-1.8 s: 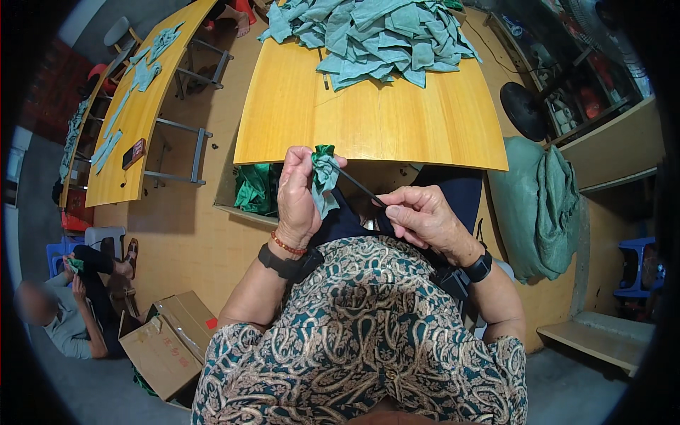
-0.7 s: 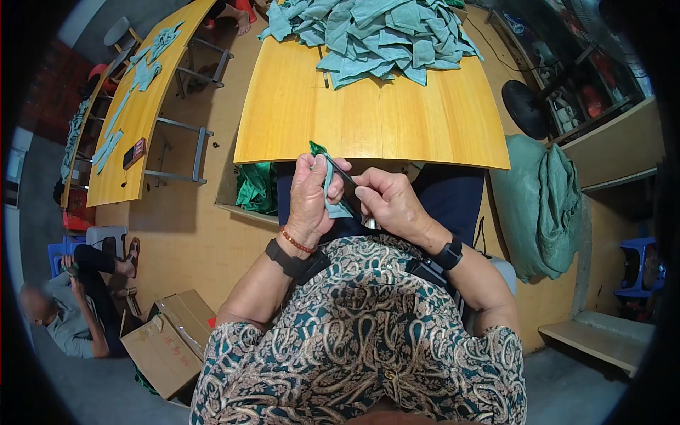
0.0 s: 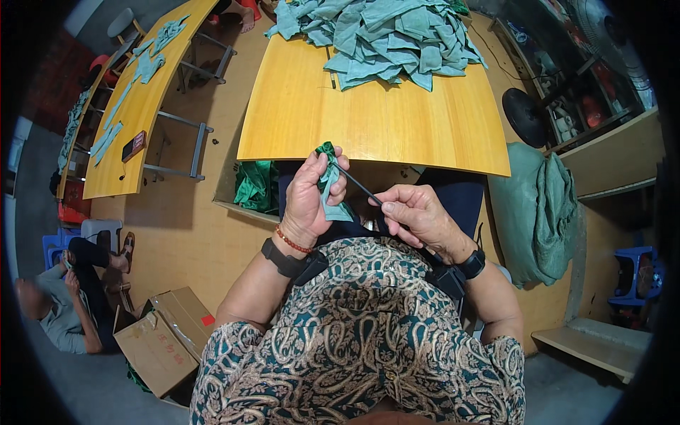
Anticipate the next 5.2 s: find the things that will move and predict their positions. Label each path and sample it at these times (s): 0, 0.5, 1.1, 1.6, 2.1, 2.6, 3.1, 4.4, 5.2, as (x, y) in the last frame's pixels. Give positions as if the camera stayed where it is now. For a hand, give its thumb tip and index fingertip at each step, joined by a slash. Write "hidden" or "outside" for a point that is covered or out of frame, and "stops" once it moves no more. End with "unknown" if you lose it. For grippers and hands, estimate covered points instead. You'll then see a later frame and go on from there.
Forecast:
green satin fabric piece with pale teal reverse: (329, 181) (333, 178) (329, 169) (341, 170) (326, 157) (335, 160) (333, 160) (326, 160) (324, 167)
thin black rod: (373, 198) (360, 180) (379, 196) (374, 193) (384, 191) (378, 196) (378, 195) (363, 185) (379, 189)
left hand: (319, 153)/(337, 152) (322, 152)/(351, 151) (319, 151)/(339, 154) (348, 164)/(367, 173) (327, 156)/(328, 163) (334, 161)/(341, 161) (322, 154)/(321, 160) (344, 161)/(362, 166) (314, 150)/(337, 151)
right hand: (388, 204)/(376, 204) (364, 180)/(355, 183) (399, 206)/(388, 208) (384, 198)/(377, 204) (400, 204)/(389, 206) (391, 205)/(382, 207) (390, 204)/(382, 206) (371, 192)/(365, 195) (392, 199)/(384, 199)

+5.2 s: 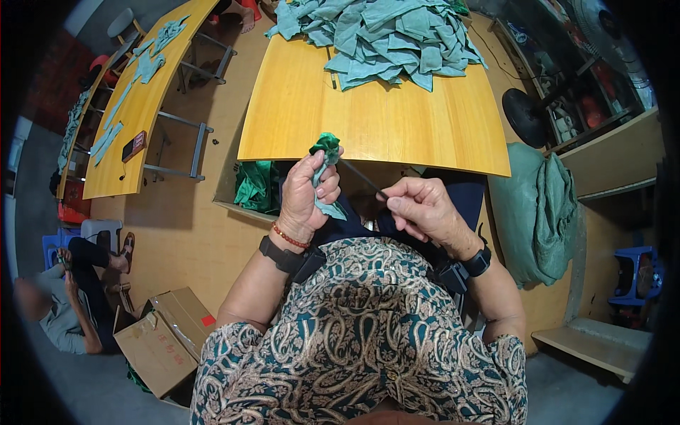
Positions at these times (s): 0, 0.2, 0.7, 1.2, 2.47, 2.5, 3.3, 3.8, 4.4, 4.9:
green satin fabric piece with pale teal reverse: (324, 168) (324, 169) (334, 163) (343, 165) (352, 169) (351, 169) (344, 171) (356, 166) (350, 174) (348, 178)
left hand: (314, 150)/(337, 152) (316, 153)/(336, 154) (354, 169)/(367, 174) (342, 159)/(350, 164) (325, 151)/(342, 141) (325, 152)/(341, 142) (328, 160)/(323, 147) (352, 164)/(353, 152) (334, 160)/(338, 145) (326, 163)/(334, 152)
right hand: (392, 200)/(384, 200) (385, 205)/(379, 206) (365, 186)/(358, 189) (384, 197)/(373, 193) (386, 197)/(374, 191) (387, 198)/(375, 192) (388, 207)/(376, 201) (393, 197)/(380, 191) (393, 204)/(381, 197) (394, 210)/(383, 205)

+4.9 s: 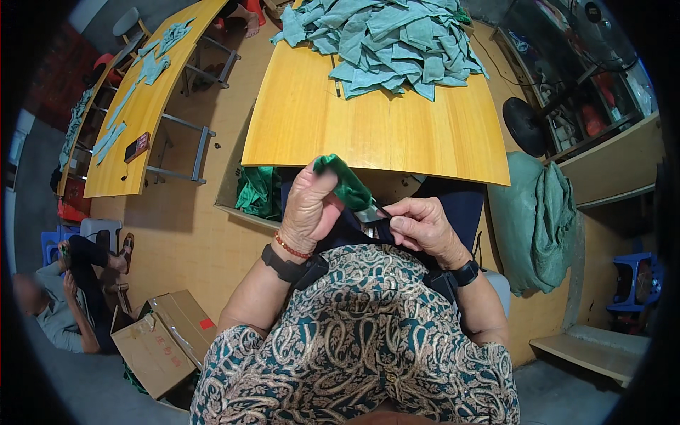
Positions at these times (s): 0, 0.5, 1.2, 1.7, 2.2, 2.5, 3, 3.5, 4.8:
green satin fabric piece with pale teal reverse: (350, 187) (359, 187) (357, 184) (353, 184) (361, 188) (358, 188) (361, 187) (365, 188) (347, 184)
left hand: (329, 171)/(336, 161) (353, 181)/(356, 172) (348, 174)/(346, 159) (340, 173)/(342, 164) (355, 179)/(357, 171) (346, 174)/(343, 172) (344, 174)/(344, 179) (355, 180)/(351, 187) (322, 160)/(325, 162)

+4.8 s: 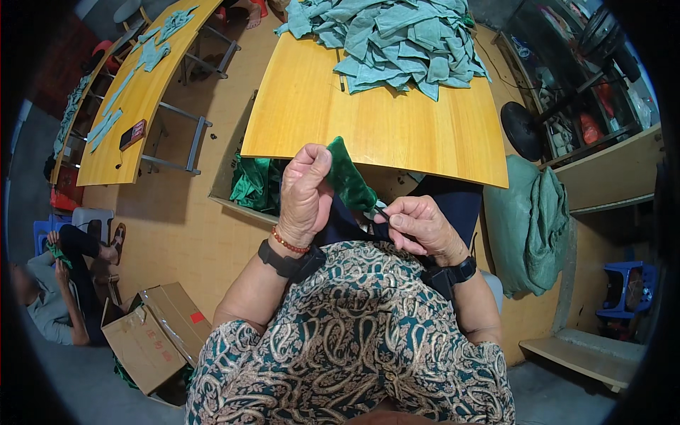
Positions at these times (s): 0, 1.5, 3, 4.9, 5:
green satin fabric piece with pale teal reverse: (350, 180) (358, 194) (355, 182) (365, 184) (366, 184)
thin black rod: (382, 214) hidden (403, 170) (378, 158) (379, 157)
left hand: (325, 154)/(329, 157) (330, 157)/(346, 169) (329, 171)/(334, 158) (364, 176)/(366, 180) (365, 178)/(366, 181)
right hand: (394, 217)/(382, 220) outside (387, 211)/(390, 174) (371, 184)/(372, 184) (373, 183)/(373, 184)

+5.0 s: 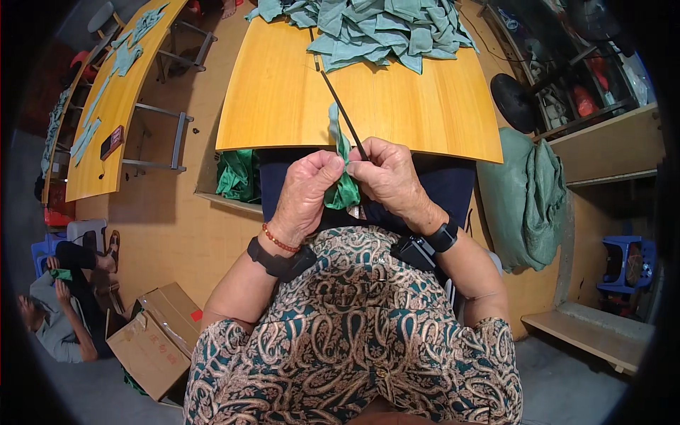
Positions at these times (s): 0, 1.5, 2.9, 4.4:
thin black rod: (355, 138) (377, 195) hidden (380, 190)
left hand: (340, 162)/(342, 165) (330, 163)/(334, 161) (341, 156)/(356, 156) (322, 147)/(333, 142)
right hand: (350, 167)/(351, 167) (398, 207)/(382, 196) (381, 196)/(364, 198) (394, 197)/(377, 197)

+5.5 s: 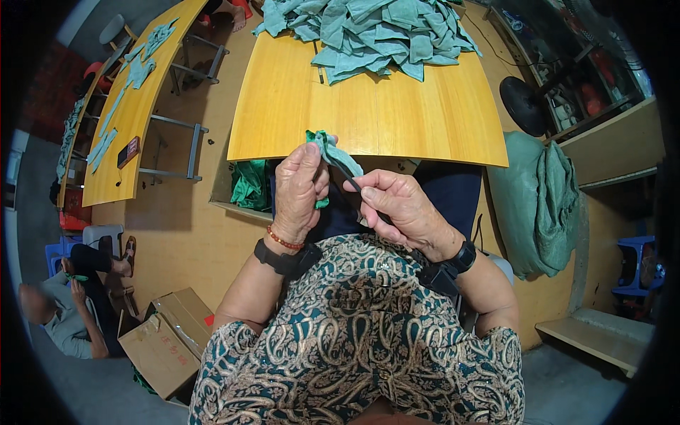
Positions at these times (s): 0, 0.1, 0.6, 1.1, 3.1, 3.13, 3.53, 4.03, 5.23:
green satin fabric piece with pale teal reverse: (329, 155) (331, 158) (332, 167) (336, 177) (328, 177) (328, 177) (327, 169) (333, 173) (360, 162)
thin black rod: (356, 186) (359, 189) (378, 193) (369, 200) (379, 200) (377, 201) (378, 186) (383, 190) (385, 170)
left hand: (311, 142)/(334, 140) (309, 144)/(331, 140) (310, 153)/(333, 146) (322, 158)/(339, 154) (312, 151)/(313, 160) (311, 150)/(312, 160) (304, 147)/(307, 157) (304, 148)/(310, 157) (340, 163)/(346, 172)
right hand: (368, 189)/(352, 192) (370, 195)/(355, 195) (396, 206)/(379, 204) (385, 208)/(370, 207) (396, 209)/(381, 209) (394, 210)/(379, 210) (393, 203)/(378, 199) (393, 203)/(380, 201) (372, 157)/(359, 158)

